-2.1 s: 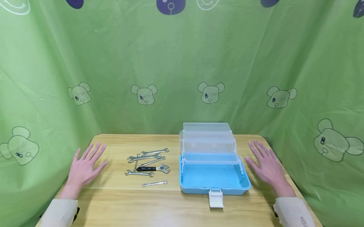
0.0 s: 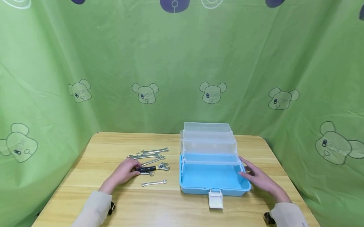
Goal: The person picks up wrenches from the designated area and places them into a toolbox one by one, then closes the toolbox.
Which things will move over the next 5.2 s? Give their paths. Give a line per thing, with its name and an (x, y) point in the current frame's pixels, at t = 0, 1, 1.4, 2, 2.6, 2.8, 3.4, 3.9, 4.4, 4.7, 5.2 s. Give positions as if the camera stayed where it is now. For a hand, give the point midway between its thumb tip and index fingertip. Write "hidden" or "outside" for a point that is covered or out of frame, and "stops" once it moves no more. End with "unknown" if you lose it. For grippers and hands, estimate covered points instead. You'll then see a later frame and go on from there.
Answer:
adjustable wrench with black handle: (154, 168) (155, 164) (153, 162) (159, 151) (171, 147) (178, 147) (190, 148) (196, 147) (200, 147) stops
left hand: (150, 169) (154, 161) (151, 158) (155, 149) (168, 145) (174, 145) (189, 145) (195, 145) (199, 145) stops

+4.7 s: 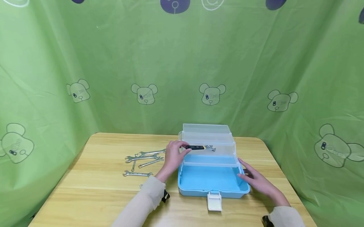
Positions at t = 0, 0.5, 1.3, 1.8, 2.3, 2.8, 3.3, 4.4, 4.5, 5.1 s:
left hand: (199, 146) (199, 146) (199, 148) (199, 148) (180, 146) (156, 149) (156, 153) (154, 153) stops

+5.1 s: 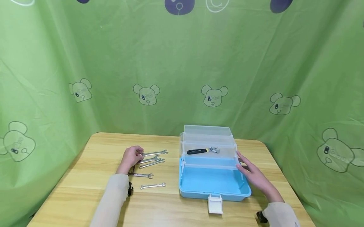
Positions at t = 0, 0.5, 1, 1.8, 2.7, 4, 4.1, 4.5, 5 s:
medium silver open-end wrench: (154, 153) (153, 152) (152, 150) (151, 149) (162, 148) (193, 155) (194, 155) (199, 154) (202, 154)
left hand: (153, 153) (153, 155) (153, 152) (153, 149) (159, 149) (192, 153) (194, 153) (198, 153) (200, 154)

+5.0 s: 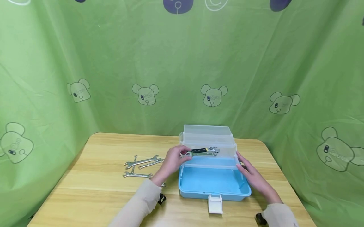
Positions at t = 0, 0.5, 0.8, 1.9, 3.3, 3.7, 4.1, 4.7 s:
left hand: (200, 153) (201, 157) (201, 157) (151, 161) (142, 167) (141, 159) (142, 159) (139, 157)

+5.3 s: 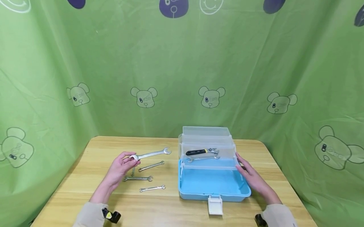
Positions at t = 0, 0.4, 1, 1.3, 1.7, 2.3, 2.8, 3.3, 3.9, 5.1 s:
large silver open-end wrench: (151, 154) (161, 155) (179, 160) (186, 160) (193, 161) (202, 161) (206, 160) (205, 163) stops
left hand: (146, 157) (156, 157) (174, 159) (181, 158) (189, 158) (197, 160) (200, 160) (201, 160) (197, 159) (153, 170)

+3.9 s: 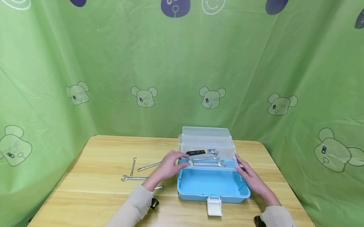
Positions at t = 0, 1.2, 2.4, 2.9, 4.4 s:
slim silver wrench: (150, 166) (151, 166) (151, 166) (153, 167) (157, 159)
left hand: (197, 159) (152, 170) (154, 168) (155, 165) (155, 159)

